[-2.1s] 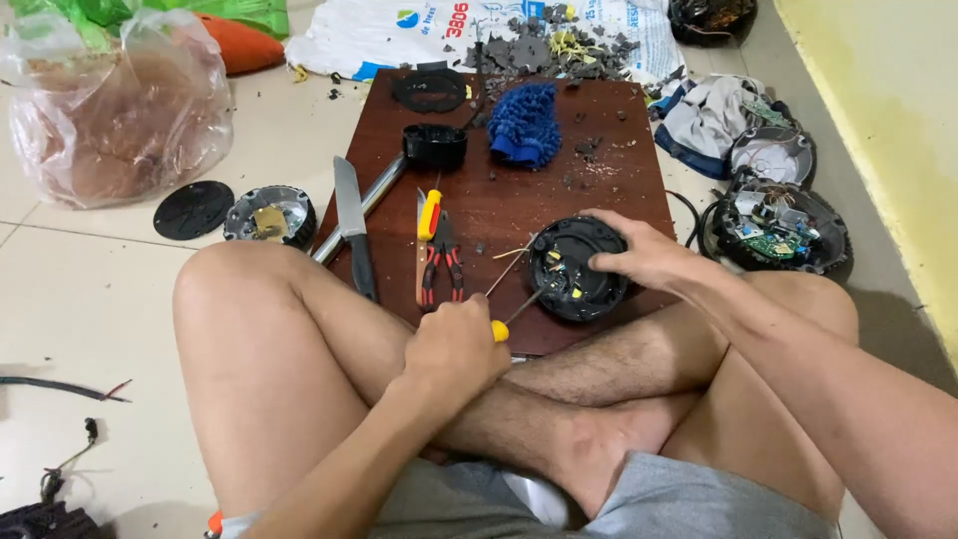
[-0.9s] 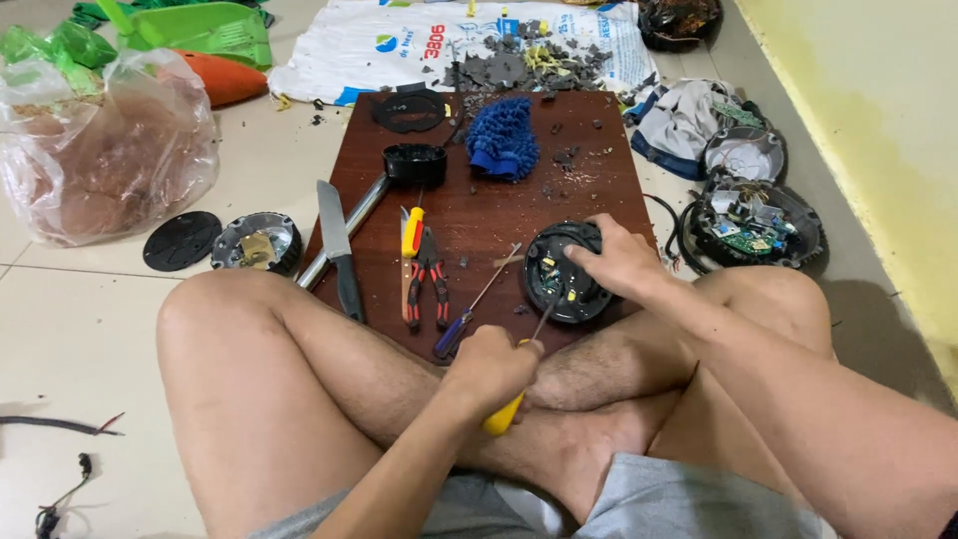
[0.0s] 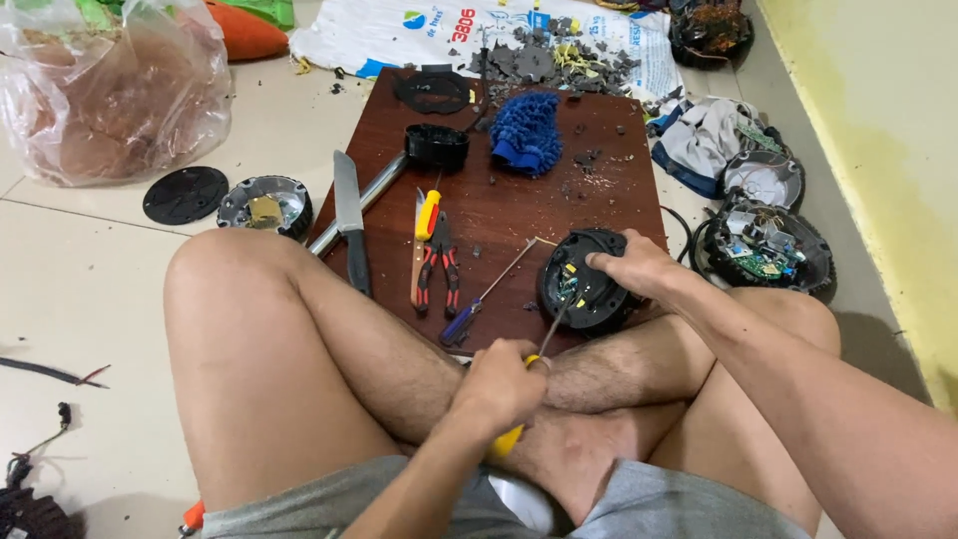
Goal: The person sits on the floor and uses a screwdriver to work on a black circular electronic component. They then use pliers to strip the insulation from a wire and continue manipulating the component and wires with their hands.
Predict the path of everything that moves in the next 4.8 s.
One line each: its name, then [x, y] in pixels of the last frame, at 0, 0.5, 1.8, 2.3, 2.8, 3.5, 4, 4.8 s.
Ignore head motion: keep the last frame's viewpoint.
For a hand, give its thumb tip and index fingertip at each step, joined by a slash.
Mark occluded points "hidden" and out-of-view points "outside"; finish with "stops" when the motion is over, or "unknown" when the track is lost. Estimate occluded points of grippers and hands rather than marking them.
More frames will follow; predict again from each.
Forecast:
large yellow and red screwdriver: [531, 364] [550, 356] [496, 341] [497, 338] [511, 331] [515, 330] [515, 349] [523, 353]
left hand: [552, 370]/[556, 368] [567, 335]/[562, 337] [492, 362]/[496, 340] [492, 359]/[497, 337] [518, 352]/[507, 377] [536, 342]/[482, 324] [523, 327]/[535, 357] [540, 325]/[544, 355]

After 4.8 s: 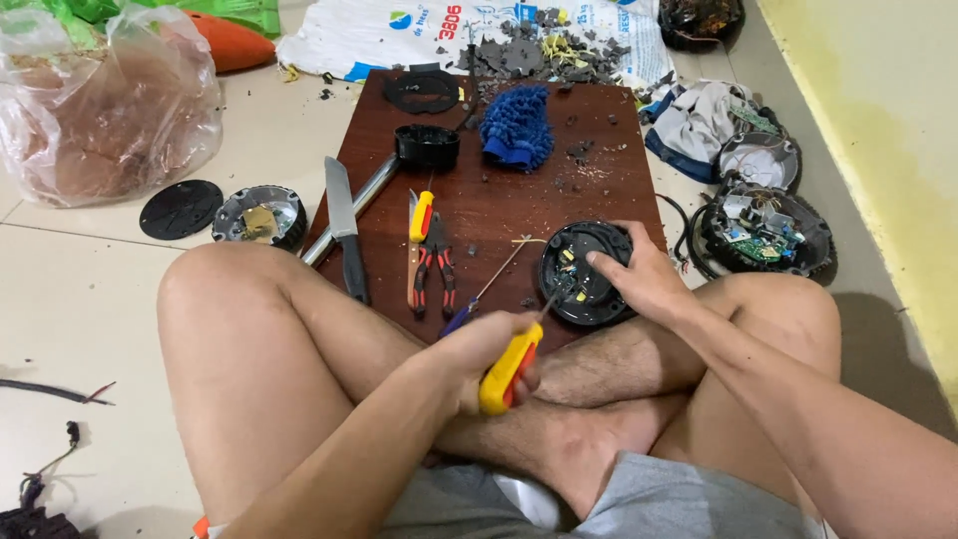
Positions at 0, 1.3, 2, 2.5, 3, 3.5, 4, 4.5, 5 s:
large yellow and red screwdriver: [519, 352] [468, 333] [476, 335] [478, 336] [453, 230] [384, 260] stops
blue-handled screwdriver: [481, 295] [481, 295] [481, 295] [481, 295] [481, 295] [481, 295] [487, 287] [488, 333] [492, 308]
left hand: [535, 323]/[541, 353] [494, 345]/[477, 344] [494, 344]/[475, 338] [490, 336]/[479, 340] [452, 261]/[445, 237] [442, 264]/[437, 254] [475, 325]/[468, 298] [493, 347]/[499, 338] [492, 311]/[499, 308]
right hand: [586, 254]/[610, 224] [563, 294]/[566, 295] [538, 281]/[542, 274] [813, 201]/[835, 206] [580, 245]/[610, 226] [584, 257]/[616, 227] [583, 260]/[611, 230] [580, 262]/[604, 225] [572, 269]/[591, 224]

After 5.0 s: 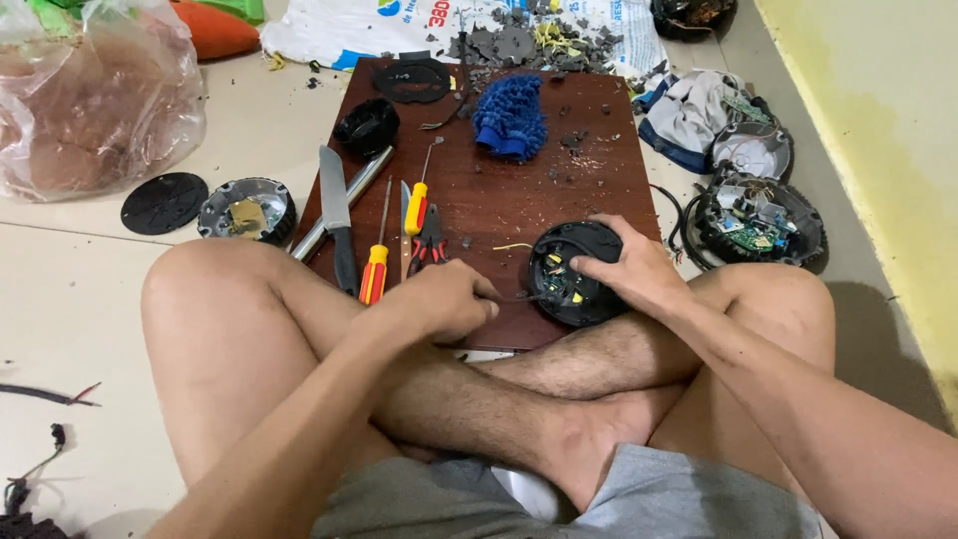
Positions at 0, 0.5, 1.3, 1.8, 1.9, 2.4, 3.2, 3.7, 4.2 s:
blue-handled screwdriver: [494, 302] [496, 288] [535, 310] [487, 302] [485, 302] [546, 305] [540, 304] [547, 309] [532, 295]
left hand: [490, 304]/[497, 301] [485, 292]/[499, 288] [546, 387]/[525, 318] [479, 313]/[491, 298] [476, 306]/[487, 296] [540, 334]/[547, 325] [523, 336]/[521, 336] [548, 326]/[546, 315] [512, 327]/[525, 315]
right hand: [569, 261]/[588, 215] [575, 268]/[591, 230] [584, 254]/[611, 233] [567, 274]/[586, 235] [570, 274]/[584, 235] [585, 260]/[605, 223] [579, 268]/[597, 231] [590, 256]/[616, 232] [585, 260]/[611, 235]

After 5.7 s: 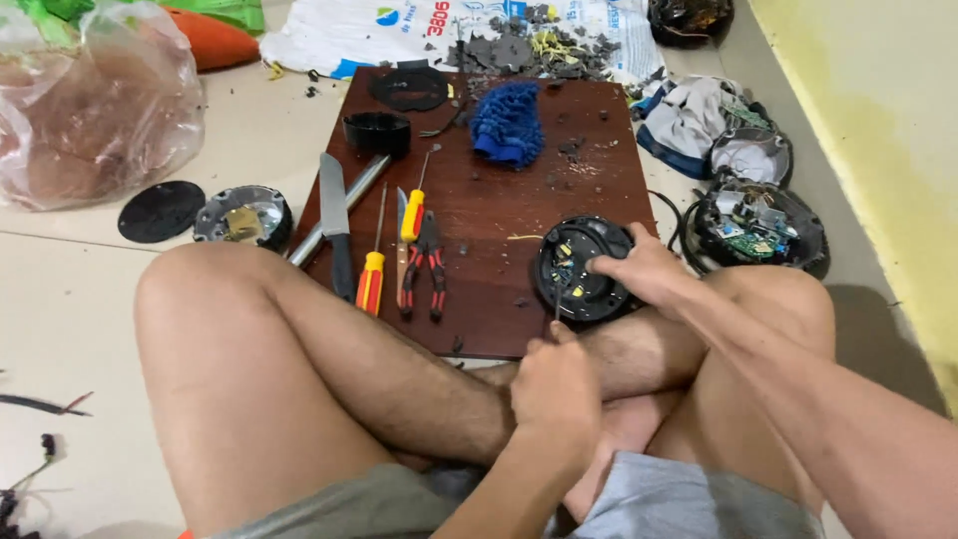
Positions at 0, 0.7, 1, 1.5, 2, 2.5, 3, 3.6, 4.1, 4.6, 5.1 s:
black circular electronic component: [585, 269] [585, 270] [588, 260] [604, 239] [606, 232] [598, 236] stops
blue-handled screwdriver: [557, 319] [528, 305] [507, 302] [467, 272] [471, 276] [472, 278] [480, 279] [480, 274] [480, 276] [480, 277] [486, 245]
small wire piece with yellow connector: hidden hidden hidden hidden hidden hidden [515, 311] [513, 309] [515, 310] [516, 311] [539, 291]
left hand: [556, 358]/[548, 324] [517, 340]/[521, 310] [503, 327]/[505, 310] [466, 320]/[465, 280] [474, 330]/[466, 287] [466, 327]/[464, 295] [510, 326]/[514, 303] [511, 319]/[511, 303] [509, 317]/[515, 302] [509, 315]/[516, 307] [456, 281]/[417, 256]
right hand: [589, 264]/[612, 240] [588, 263]/[615, 244] [593, 257]/[620, 229] [575, 259]/[575, 255] [570, 246]/[565, 247] [547, 231]/[545, 223] [521, 309]/[510, 296] [519, 311]/[512, 302] [519, 309]/[508, 313] [518, 308]/[513, 312] [545, 291]/[539, 282]

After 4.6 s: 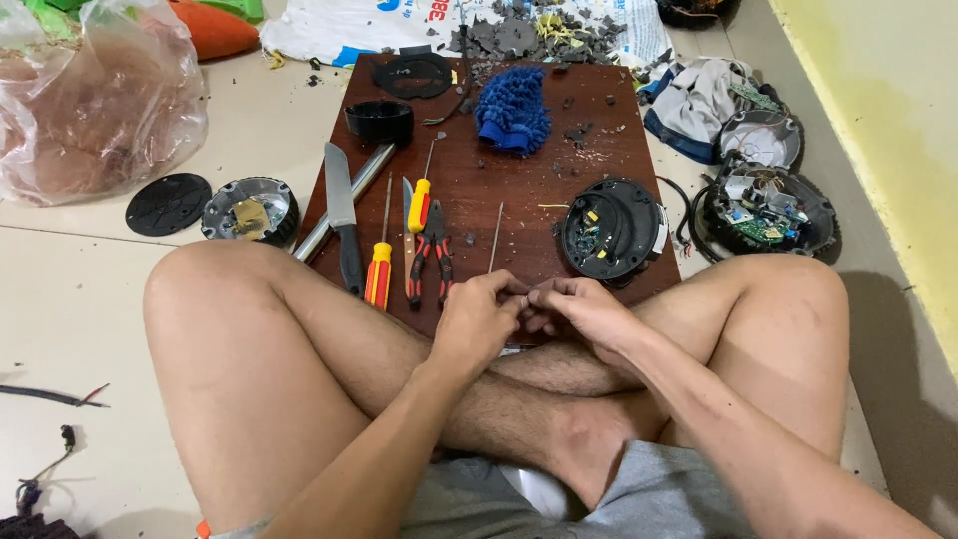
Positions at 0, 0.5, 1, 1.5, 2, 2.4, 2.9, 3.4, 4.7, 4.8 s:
blue-handled screwdriver: [493, 265] [499, 232] stops
red and black pliers: [433, 247] [439, 241] [452, 239] [502, 276] [499, 271] [499, 273] [499, 275] [498, 275] [512, 249] [520, 246]
small wire piece with yellow connector: [527, 299] [550, 279] [558, 267] [562, 266] [556, 264] [549, 275] [545, 277] [544, 275] hidden hidden
left hand: [521, 304]/[528, 295] [466, 269]/[427, 244] [450, 239]/[425, 244] [476, 296]/[489, 262] [470, 294]/[483, 260] [473, 291]/[492, 242] [473, 296]/[490, 247] [474, 303]/[483, 255] [522, 283]/[509, 264] [528, 279]/[510, 259]
right hand: [529, 296]/[524, 301] [556, 279]/[550, 270] [564, 271]/[560, 261] [568, 268]/[570, 260] [565, 260]/[571, 261] [550, 275]/[562, 267] [542, 276]/[554, 270] [578, 239]/[562, 266] [480, 320]/[502, 291] [476, 328]/[496, 296]

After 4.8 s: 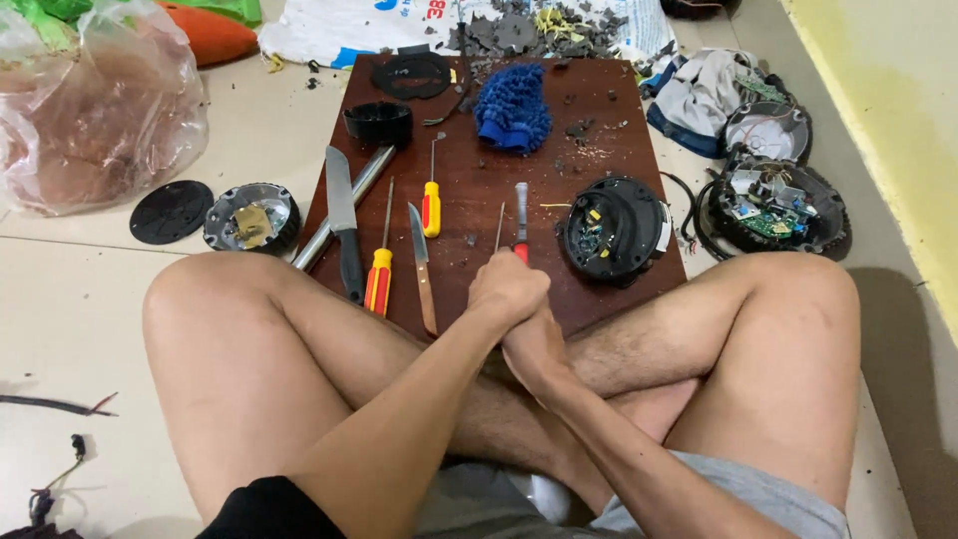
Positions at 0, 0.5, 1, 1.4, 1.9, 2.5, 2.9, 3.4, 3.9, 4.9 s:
red and black pliers: [521, 249] [516, 258] [510, 285] [499, 279] [446, 264] [462, 276] stops
small wire piece with yellow connector: hidden hidden [551, 278] [544, 287] [545, 285] [521, 302] [525, 297] [525, 300] [528, 302] [539, 294]
left hand: [529, 282]/[512, 262] [513, 281]/[501, 269] [489, 302]/[492, 279] [475, 292]/[486, 266] [469, 280]/[438, 246] [516, 309]/[521, 298] [523, 306]/[515, 297] [523, 306]/[525, 298] [529, 309]/[533, 301] [415, 257]/[409, 252]
right hand: [477, 333]/[498, 299] [487, 336]/[494, 289] [564, 279]/[565, 273] [551, 280]/[547, 289] [548, 283]/[540, 289] [521, 301]/[520, 310] [530, 300]/[524, 307] [525, 303]/[523, 303] [529, 297]/[528, 306] [546, 294]/[540, 287]

